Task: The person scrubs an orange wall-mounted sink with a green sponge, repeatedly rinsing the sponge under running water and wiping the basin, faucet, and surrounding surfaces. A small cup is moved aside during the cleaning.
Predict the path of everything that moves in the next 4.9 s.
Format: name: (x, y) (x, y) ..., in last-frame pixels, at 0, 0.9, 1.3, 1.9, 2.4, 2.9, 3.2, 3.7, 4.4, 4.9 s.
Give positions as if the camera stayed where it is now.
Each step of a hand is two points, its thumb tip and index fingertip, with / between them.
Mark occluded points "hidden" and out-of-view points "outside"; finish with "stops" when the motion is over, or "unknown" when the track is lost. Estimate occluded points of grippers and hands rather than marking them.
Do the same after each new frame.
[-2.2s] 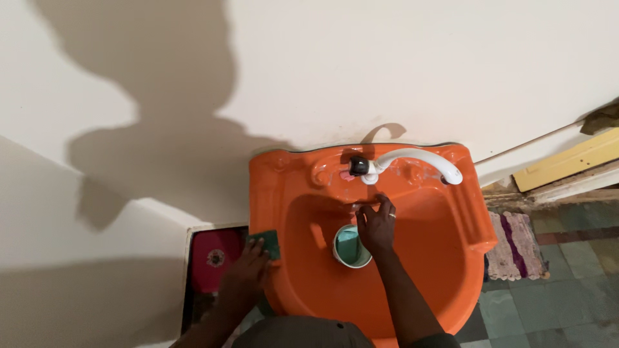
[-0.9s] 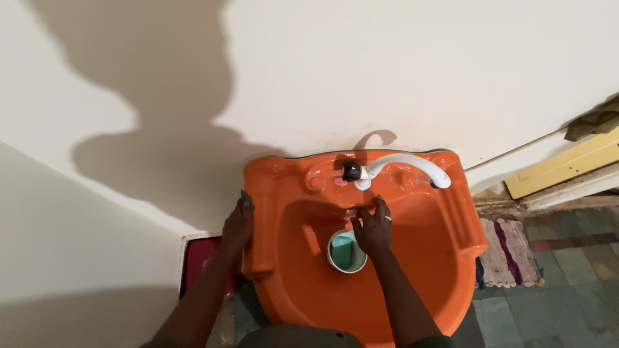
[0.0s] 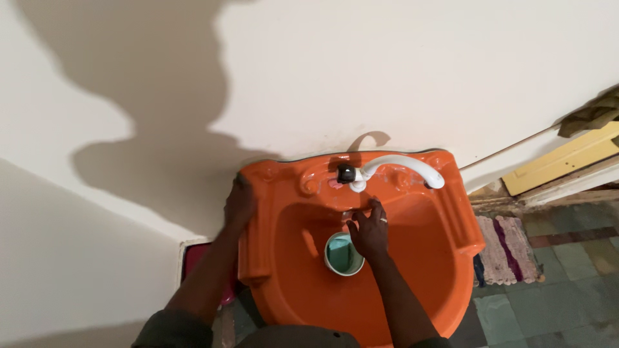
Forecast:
green scouring sponge: (242, 181) (272, 229) (289, 279) (306, 239) (318, 233) (328, 227) (342, 242) (335, 244) (348, 230) (338, 246)
left hand: (250, 182)/(244, 183) (277, 262)/(275, 244) (284, 280)/(284, 279) (304, 236)/(307, 232) (273, 212)/(271, 208) (269, 207)/(267, 207) stops
right hand: (350, 223)/(355, 217) (353, 223)/(357, 218) (352, 220)/(357, 214) (317, 233)/(321, 220) (323, 230)/(321, 219) (330, 224)/(330, 223) (343, 237)/(347, 237) (337, 247)/(336, 245) (352, 232)/(355, 230) (338, 250)/(340, 244)

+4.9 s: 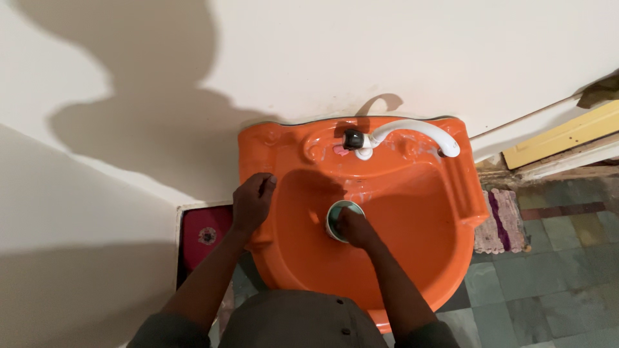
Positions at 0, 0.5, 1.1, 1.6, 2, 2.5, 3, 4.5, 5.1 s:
green scouring sponge: (339, 221) (347, 203) (315, 209) (286, 230) (289, 241) (337, 209) (348, 220) (295, 236) (288, 228)
left hand: (273, 177)/(271, 179) (273, 177)/(271, 179) (264, 174)/(267, 177) stops
right hand: (340, 225)/(342, 220) (352, 200)/(349, 189) (315, 202)/(312, 199) (290, 237)/(283, 227) (288, 236)/(285, 225) (339, 201)/(338, 196) (356, 220)/(357, 215) (300, 239)/(295, 233) (292, 228)/(290, 222)

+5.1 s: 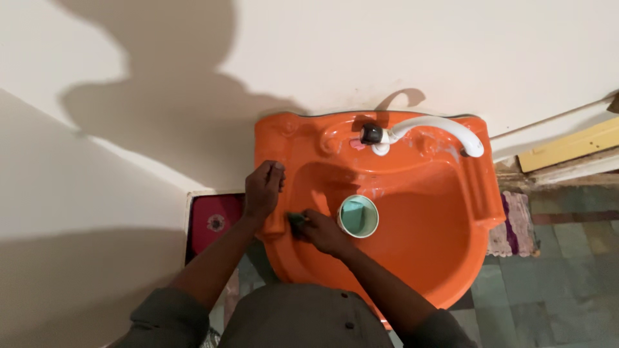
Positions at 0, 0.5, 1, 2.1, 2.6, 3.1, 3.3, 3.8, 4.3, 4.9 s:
green scouring sponge: (296, 222) (293, 217) (295, 198) (343, 202) (353, 219) (365, 213) (365, 222) (396, 206) (386, 209) (382, 203)
small white cup with teal soap: (358, 217) (358, 217) (358, 217) (358, 217) (358, 217) (358, 217) (359, 217) (392, 204) (381, 206) (382, 206)
right hand: (300, 222)/(298, 216) (299, 225)/(297, 220) (295, 216)/(290, 210) (346, 202)/(342, 197) (358, 230)/(356, 229) (375, 211)/(369, 209) (373, 220)/(371, 218) (410, 211)/(409, 203) (394, 205)/(392, 202) (387, 200)/(386, 194)

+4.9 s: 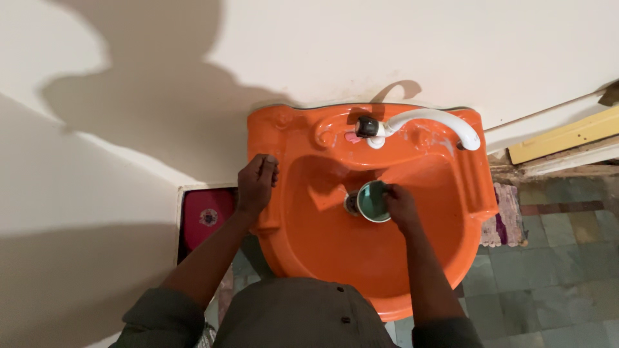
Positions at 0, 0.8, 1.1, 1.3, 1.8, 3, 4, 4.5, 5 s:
green scouring sponge: (378, 197) (312, 203) (293, 218) (285, 194) (290, 200) (305, 163) (311, 161) (342, 174) (320, 175)
right hand: (383, 194)/(382, 189) (320, 208)/(310, 196) (305, 226)/(294, 218) (299, 207)/(292, 197) (297, 206)/(294, 195) (292, 190)/(302, 159) (312, 186)/(314, 160) (321, 199)/(345, 173) (313, 180)/(310, 175)

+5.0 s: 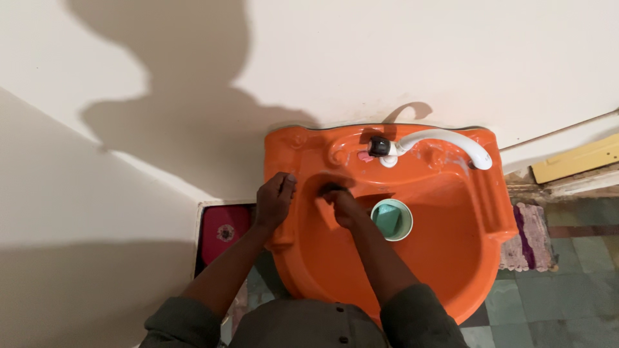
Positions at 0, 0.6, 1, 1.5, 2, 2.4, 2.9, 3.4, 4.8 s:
green scouring sponge: (331, 190) (331, 191) (303, 188) (307, 163) (307, 168) (296, 199) (297, 196) (286, 216) (311, 238)
left hand: (291, 175)/(294, 184) (291, 176)/(293, 185) (282, 173)/(289, 185) (283, 175)/(290, 186) (282, 175)/(290, 186) (270, 174)/(284, 183) (259, 174)/(272, 175) (256, 176)/(265, 170) (288, 180)/(279, 173)
right hand: (324, 196)/(321, 191) (316, 204)/(313, 197) (309, 218)/(306, 186) (316, 182)/(313, 160) (304, 190)/(311, 162) (312, 227)/(295, 200) (308, 229)/(296, 196) (297, 237)/(282, 220) (317, 256)/(307, 225)

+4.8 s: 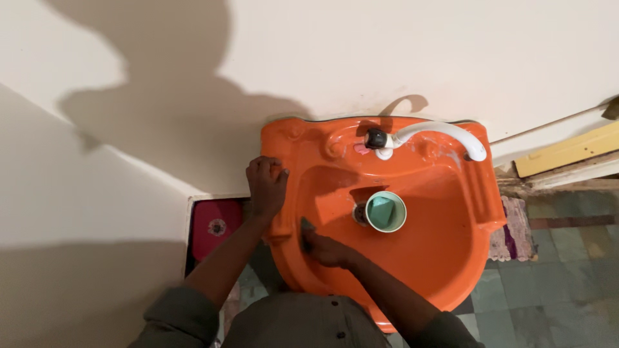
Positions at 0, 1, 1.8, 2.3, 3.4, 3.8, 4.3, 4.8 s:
green scouring sponge: (307, 232) (300, 237) (342, 224) (351, 225) (351, 221) (352, 221) (351, 223) (357, 218)
left hand: (287, 173)/(278, 165) (283, 170)/(277, 164) (284, 172)/(278, 166) (283, 174)/(278, 169) (283, 174)/(278, 167) (343, 222)/(337, 210) (339, 224)/(339, 218) (320, 197)/(320, 189)
right hand: (312, 250)/(303, 219) (303, 239)/(302, 232) (359, 222)/(352, 204) (355, 224)/(353, 212) (357, 221)/(359, 208) (350, 224)/(353, 212) (350, 230)/(355, 207) (361, 222)/(357, 217)

